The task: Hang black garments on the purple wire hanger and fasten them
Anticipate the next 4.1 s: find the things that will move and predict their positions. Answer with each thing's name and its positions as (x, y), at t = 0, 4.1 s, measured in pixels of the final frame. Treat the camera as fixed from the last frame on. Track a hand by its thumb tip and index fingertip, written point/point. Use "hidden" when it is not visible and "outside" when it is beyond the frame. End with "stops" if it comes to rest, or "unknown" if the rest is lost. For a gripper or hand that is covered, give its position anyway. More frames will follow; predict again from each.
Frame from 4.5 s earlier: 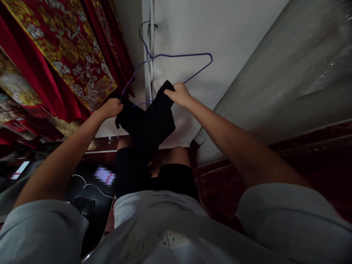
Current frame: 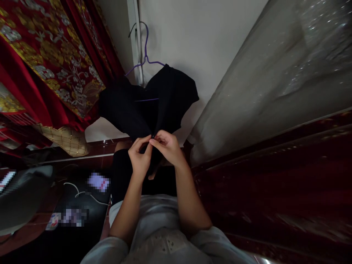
left hand: (153, 142)/(153, 136) (122, 67)/(120, 72)
right hand: (149, 139)/(154, 142) (197, 64)/(186, 76)

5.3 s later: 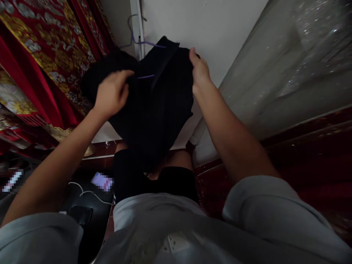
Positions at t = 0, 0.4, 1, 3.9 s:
black zip-up top: (151, 103) (155, 117) (147, 105) (150, 130)
left hand: (131, 93)/(133, 75) (143, 130)/(144, 125) (148, 125)/(130, 116) (145, 123)/(147, 117)

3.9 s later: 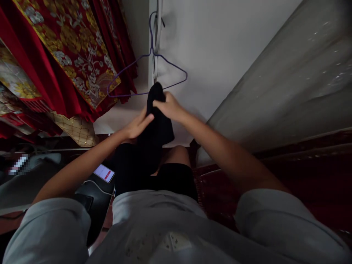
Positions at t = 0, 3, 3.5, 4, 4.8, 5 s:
black zip-up top: (157, 123) (165, 66) (135, 133) (150, 119) (145, 109) (144, 104)
purple wire hanger: (152, 59) (138, 34) (129, 94) (172, 49) (170, 44) (170, 44)
left hand: (153, 115)/(155, 109) (125, 59)/(123, 60) (152, 97)/(141, 98) (126, 104)/(134, 112) (136, 134)/(132, 134) (129, 136)/(117, 131)

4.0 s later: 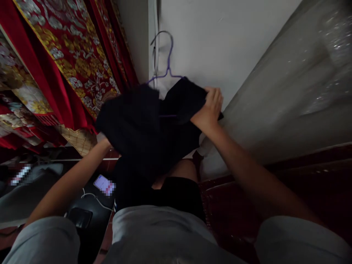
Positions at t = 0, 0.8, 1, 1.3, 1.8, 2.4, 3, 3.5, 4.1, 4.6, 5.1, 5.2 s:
black zip-up top: (151, 131) (147, 121) (146, 117) (164, 115) (162, 115) (162, 115) (156, 117) (157, 116) (162, 122) (164, 124) (161, 126) (161, 108)
left hand: (129, 118)/(136, 124) (137, 145)/(134, 145) (131, 147)/(120, 142) (161, 153)/(163, 149) (161, 152)/(163, 152) (163, 166)/(165, 169) (165, 159)/(169, 160) (166, 159)/(170, 158) (173, 90)/(169, 93) (172, 92)/(167, 96) (170, 77)/(165, 82) (150, 61)/(149, 66)
right hand: (188, 102)/(199, 90) (157, 124)/(163, 117) (157, 140)/(159, 144) (162, 144)/(167, 154) (164, 145)/(162, 146) (172, 88)/(171, 91) (168, 109)/(166, 105) (166, 105)/(164, 103) (173, 88)/(172, 89) (174, 86)/(173, 98) (162, 95)/(162, 105) (159, 107)/(162, 117)

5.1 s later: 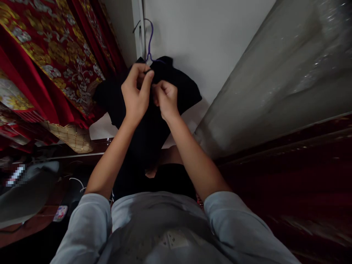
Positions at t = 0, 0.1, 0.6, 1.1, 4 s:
black zip-up top: (151, 117) (150, 98) (156, 109) (153, 146) (176, 78)
purple wire hanger: (150, 59) (150, 59) (150, 59) (150, 59) outside
left hand: (154, 63)/(150, 70) (131, 46)/(131, 52) (130, 124)/(131, 130) (136, 124)/(140, 128) (115, 84)/(114, 72)
right hand: (151, 84)/(151, 95) (148, 98)/(152, 108) (160, 124)/(163, 132) (166, 123)/(162, 130) (273, 21)/(232, 58)

